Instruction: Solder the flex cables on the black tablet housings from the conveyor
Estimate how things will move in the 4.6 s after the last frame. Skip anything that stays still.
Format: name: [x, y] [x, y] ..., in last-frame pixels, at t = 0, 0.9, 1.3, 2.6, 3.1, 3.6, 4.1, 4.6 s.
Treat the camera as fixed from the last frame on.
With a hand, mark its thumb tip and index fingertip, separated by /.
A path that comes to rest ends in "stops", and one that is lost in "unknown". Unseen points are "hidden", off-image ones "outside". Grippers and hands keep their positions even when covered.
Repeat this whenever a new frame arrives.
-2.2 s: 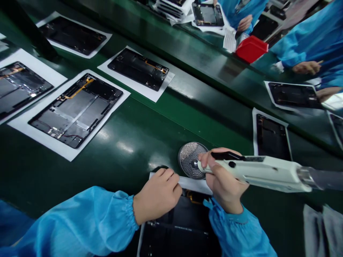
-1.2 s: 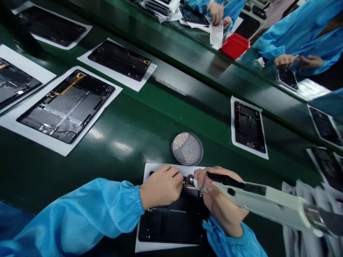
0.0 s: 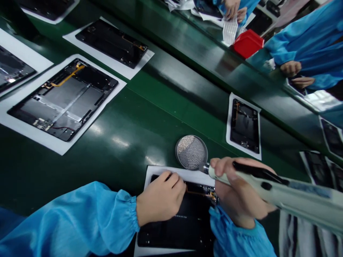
white electric screwdriver: [281, 194] [257, 169] [277, 218] [249, 210] [249, 211] [245, 221] stops
left hand: [183, 194]/[185, 185] [187, 201]/[186, 184] [186, 199]/[185, 185] [185, 203]/[184, 186] [182, 194]/[180, 189] [185, 193]/[182, 192] [183, 190]/[180, 194] [183, 190]/[181, 193]
right hand: [225, 170]/[237, 163] [214, 156]/[222, 150] [233, 195]/[250, 186] [203, 191]/[210, 181] [210, 193]/[218, 184] [219, 208]/[227, 197] [221, 210]/[232, 200] [215, 210]/[228, 199]

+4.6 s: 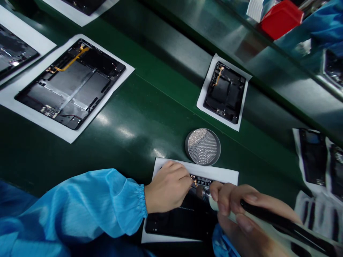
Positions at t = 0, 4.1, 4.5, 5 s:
white electric screwdriver: [276, 230] outside [342, 180] [286, 157]
black tablet housing on white sheet: [183, 207] [119, 5] stops
black tablet housing on white sheet: [225, 93] [211, 229] [194, 216] [187, 206]
left hand: [191, 184]/[189, 186] [167, 177]/[178, 173] [175, 174]/[176, 173] [177, 169]/[178, 170]
right hand: [232, 210]/[251, 201] outside [256, 153]/[275, 142] [228, 144]/[239, 134]

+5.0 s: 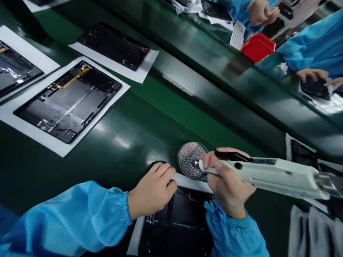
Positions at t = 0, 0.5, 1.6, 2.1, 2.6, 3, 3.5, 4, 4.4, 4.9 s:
white electric screwdriver: [263, 174] [258, 173] [290, 244] [280, 241] [270, 230] [263, 234] [281, 209] [270, 186] [267, 184] [274, 234]
left hand: [169, 183]/[171, 184] [170, 184]/[172, 184] [183, 189]/[178, 188] [183, 193]/[177, 192] [182, 195]/[176, 192] [182, 198]/[177, 192] [180, 205]/[185, 191] [182, 208]/[187, 189] [182, 209]/[186, 189] [180, 206]/[182, 190]
right hand: [214, 159]/[223, 151] [211, 159]/[219, 153] [226, 206]/[234, 196] [219, 206]/[227, 196] [214, 203]/[221, 192] [206, 198]/[213, 196] [234, 185]/[247, 175] [220, 167]/[228, 158] [216, 165]/[224, 160] [230, 209]/[244, 196]

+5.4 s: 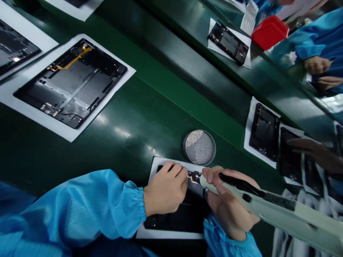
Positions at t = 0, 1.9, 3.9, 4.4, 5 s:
white electric screwdriver: [265, 206] outside outside [287, 169] [273, 165]
black tablet housing on white sheet: [180, 202] [215, 71] [177, 55] stops
black tablet housing on white sheet: [264, 132] [264, 132] [188, 213] [180, 208] [180, 210]
left hand: [185, 188]/[185, 178] [225, 54]/[225, 41] [170, 170]/[174, 169] [183, 176]/[180, 179] [185, 177]/[180, 180]
right hand: [218, 185]/[227, 174] outside [327, 201]/outside [231, 149]/[242, 143] [223, 147]/[234, 140]

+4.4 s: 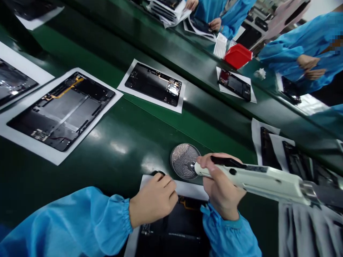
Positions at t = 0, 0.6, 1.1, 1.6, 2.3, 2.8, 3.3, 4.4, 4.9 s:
white electric screwdriver: [255, 180] [243, 177] [244, 177] [292, 249] [274, 241] hidden hidden [256, 185] [246, 180]
black tablet housing on white sheet: [173, 230] [170, 228] [170, 230] [176, 237] [174, 239] [173, 240] [171, 239] [171, 231] [170, 229]
left hand: [173, 193]/[170, 196] [175, 193]/[170, 197] [174, 193]/[171, 196] [169, 188]/[168, 190] [181, 195]/[176, 193] [179, 200]/[173, 198] [180, 200]/[173, 199] [181, 206]/[181, 198] [180, 210]/[182, 197]
right hand: [209, 162]/[217, 156] [203, 160]/[211, 154] [204, 162]/[211, 154] [237, 212]/[249, 205] [215, 207]/[221, 198] unknown

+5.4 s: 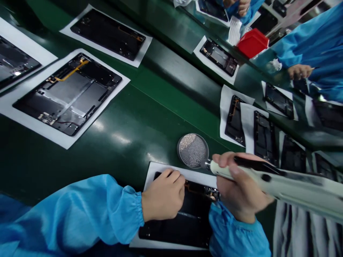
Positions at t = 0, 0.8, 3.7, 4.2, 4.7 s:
white electric screwdriver: [279, 185] [261, 213] outside outside outside
black tablet housing on white sheet: [177, 213] [176, 211] [150, 51] stops
black tablet housing on white sheet: [236, 121] [236, 121] [222, 83] [270, 203] outside
left hand: [183, 193]/[182, 186] [182, 194]/[181, 188] [214, 75]/[227, 50] [254, 145]/[230, 120] [163, 179]/[180, 165]
right hand: [228, 165]/[238, 156] [207, 188]/[215, 180] outside unknown

